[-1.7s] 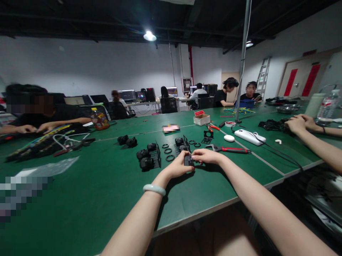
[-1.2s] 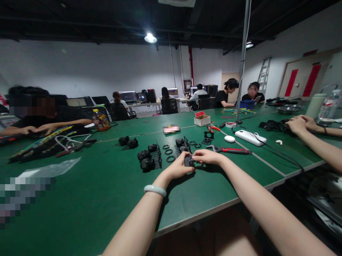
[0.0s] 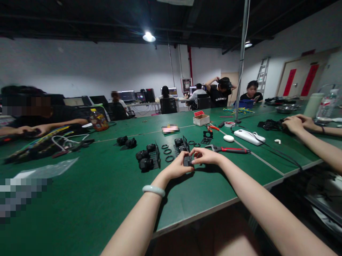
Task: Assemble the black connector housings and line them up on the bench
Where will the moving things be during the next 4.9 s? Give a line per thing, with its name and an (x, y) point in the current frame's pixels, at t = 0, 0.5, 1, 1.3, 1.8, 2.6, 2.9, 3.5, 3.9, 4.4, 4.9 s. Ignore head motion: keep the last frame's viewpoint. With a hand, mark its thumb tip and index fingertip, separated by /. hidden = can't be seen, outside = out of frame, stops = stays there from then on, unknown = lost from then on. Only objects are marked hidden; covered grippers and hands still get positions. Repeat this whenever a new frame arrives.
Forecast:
right hand: (194, 164)/(190, 157) (193, 161)/(191, 159) (193, 158)/(194, 160) (195, 165)/(192, 156) (195, 166)/(191, 156) (193, 160)/(191, 159) (193, 160)/(192, 161) (191, 157)/(195, 163) (192, 157)/(198, 163) (194, 162)/(191, 157) (194, 166)/(191, 158)

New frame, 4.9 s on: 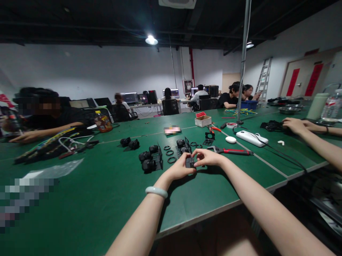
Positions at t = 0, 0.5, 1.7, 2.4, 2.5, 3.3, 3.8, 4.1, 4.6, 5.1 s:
right hand: (197, 167)/(193, 159) (197, 166)/(193, 159) (197, 165)/(193, 159) (197, 165)/(193, 159) (197, 164)/(193, 159) (196, 162)/(193, 161) (196, 161)/(195, 163) (195, 160)/(197, 163) (196, 160)/(194, 157) (198, 170)/(193, 158)

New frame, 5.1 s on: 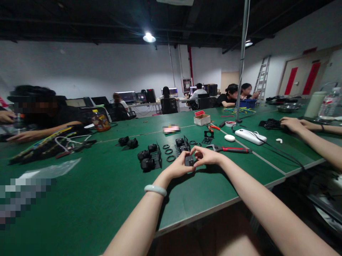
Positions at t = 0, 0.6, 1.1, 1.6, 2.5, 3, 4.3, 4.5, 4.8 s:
right hand: (197, 168)/(192, 156) (196, 167)/(191, 156) (195, 165)/(192, 156) (195, 163)/(192, 157) (195, 162)/(192, 157) stops

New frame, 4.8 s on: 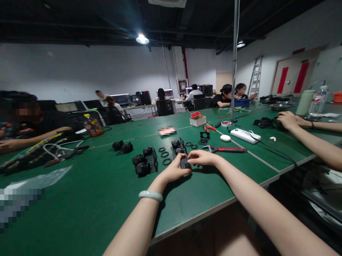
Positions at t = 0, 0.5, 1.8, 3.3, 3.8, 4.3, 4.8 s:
right hand: (190, 163)/(189, 161) (190, 164)/(188, 159) (192, 169)/(188, 158) (190, 164)/(188, 160) (193, 168)/(188, 158) stops

